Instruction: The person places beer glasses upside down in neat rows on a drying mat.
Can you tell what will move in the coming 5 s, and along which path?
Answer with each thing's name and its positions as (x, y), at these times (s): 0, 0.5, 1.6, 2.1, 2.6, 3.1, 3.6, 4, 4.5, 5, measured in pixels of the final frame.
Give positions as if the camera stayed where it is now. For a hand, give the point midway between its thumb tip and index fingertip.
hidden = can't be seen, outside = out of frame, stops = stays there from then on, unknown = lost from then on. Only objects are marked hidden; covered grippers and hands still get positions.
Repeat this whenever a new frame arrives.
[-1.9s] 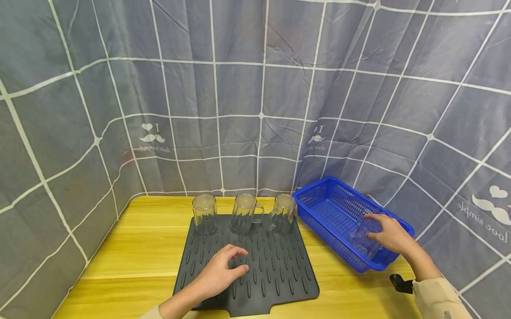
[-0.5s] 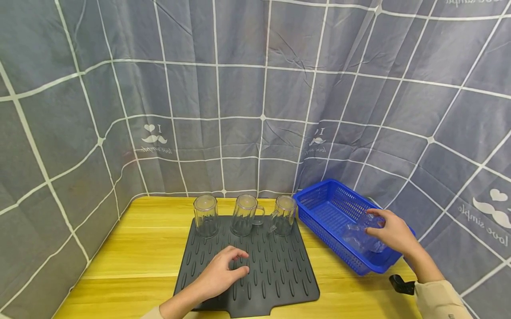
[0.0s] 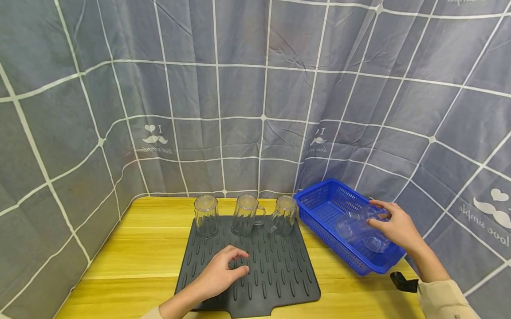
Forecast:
clear glass beer mug: (358, 224) (353, 218) (336, 217) (323, 227) (311, 236) (299, 243) (286, 249) (279, 253) (272, 255) (266, 257)
left hand: (247, 263) (247, 262) (248, 263) (246, 264) (247, 265) (248, 264) (249, 260) (248, 255) stops
right hand: (367, 210) (366, 205) (356, 207) (343, 215) (330, 223) (318, 230) (306, 236) (297, 239) (290, 244) (285, 244)

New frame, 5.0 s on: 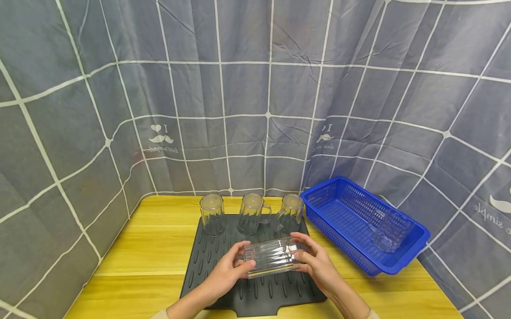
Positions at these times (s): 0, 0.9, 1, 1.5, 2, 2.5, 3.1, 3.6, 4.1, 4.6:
clear glass beer mug: (271, 257) (266, 257) (265, 257) (255, 251) (242, 245) (226, 242) (215, 240) (208, 242) (204, 246) (206, 250)
left hand: (250, 251) (246, 250) (244, 249) (234, 243) (224, 235) (214, 229) (207, 226) (204, 227) (204, 231) (208, 238)

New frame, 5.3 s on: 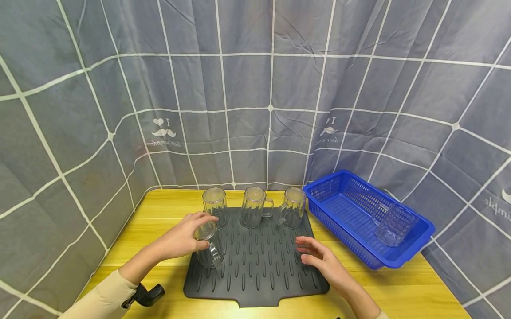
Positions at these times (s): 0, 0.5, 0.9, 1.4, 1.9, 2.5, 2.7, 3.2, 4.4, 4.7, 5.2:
left hand: (211, 232) (215, 231) (216, 230) (219, 227) (227, 228) (240, 235) (244, 238) (253, 243) (258, 251) stops
right hand: (296, 248) (296, 247) (297, 248) (298, 247) (299, 247) (302, 242) (305, 239) (317, 228) (352, 200) (359, 195) (372, 190)

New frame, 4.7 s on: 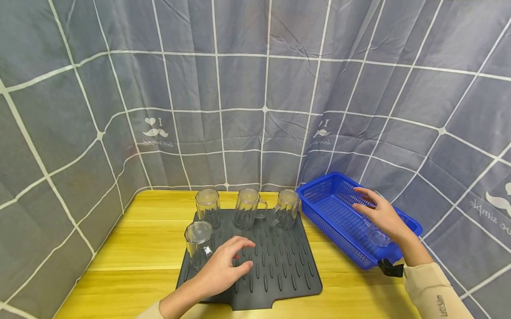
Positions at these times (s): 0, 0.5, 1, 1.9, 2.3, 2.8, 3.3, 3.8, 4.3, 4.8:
clear glass beer mug: (383, 228) (383, 228) (383, 228) (384, 227) (385, 227) (384, 227) (379, 224) (371, 215) (366, 207) (359, 202)
left hand: (253, 254) (252, 255) (251, 256) (251, 256) (251, 257) (252, 258) (254, 262) stops
right hand: (351, 196) (364, 191) (371, 192) (375, 207) (378, 211) (381, 212) (378, 209) (374, 201) (374, 194) (372, 189)

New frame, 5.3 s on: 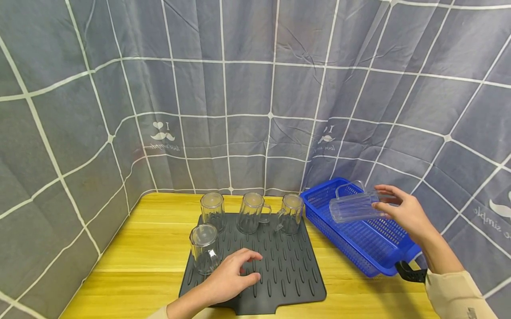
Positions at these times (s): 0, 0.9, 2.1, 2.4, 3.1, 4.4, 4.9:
clear glass beer mug: (356, 207) (340, 216) (310, 230) (304, 234) (292, 244) (279, 248) (274, 247)
left hand: (261, 268) (263, 267) (263, 263) (261, 260) (263, 252) (257, 243) (257, 236)
right hand: (371, 196) (359, 207) (331, 219) (323, 223) (312, 232) (300, 241) (295, 247)

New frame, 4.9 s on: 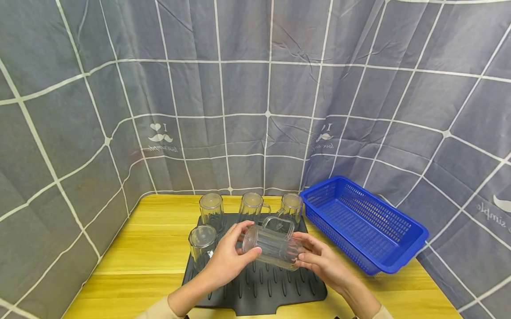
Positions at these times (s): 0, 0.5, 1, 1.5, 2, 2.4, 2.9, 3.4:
clear glass beer mug: (272, 246) (263, 246) (256, 247) (256, 247) (255, 249) (256, 250) stops

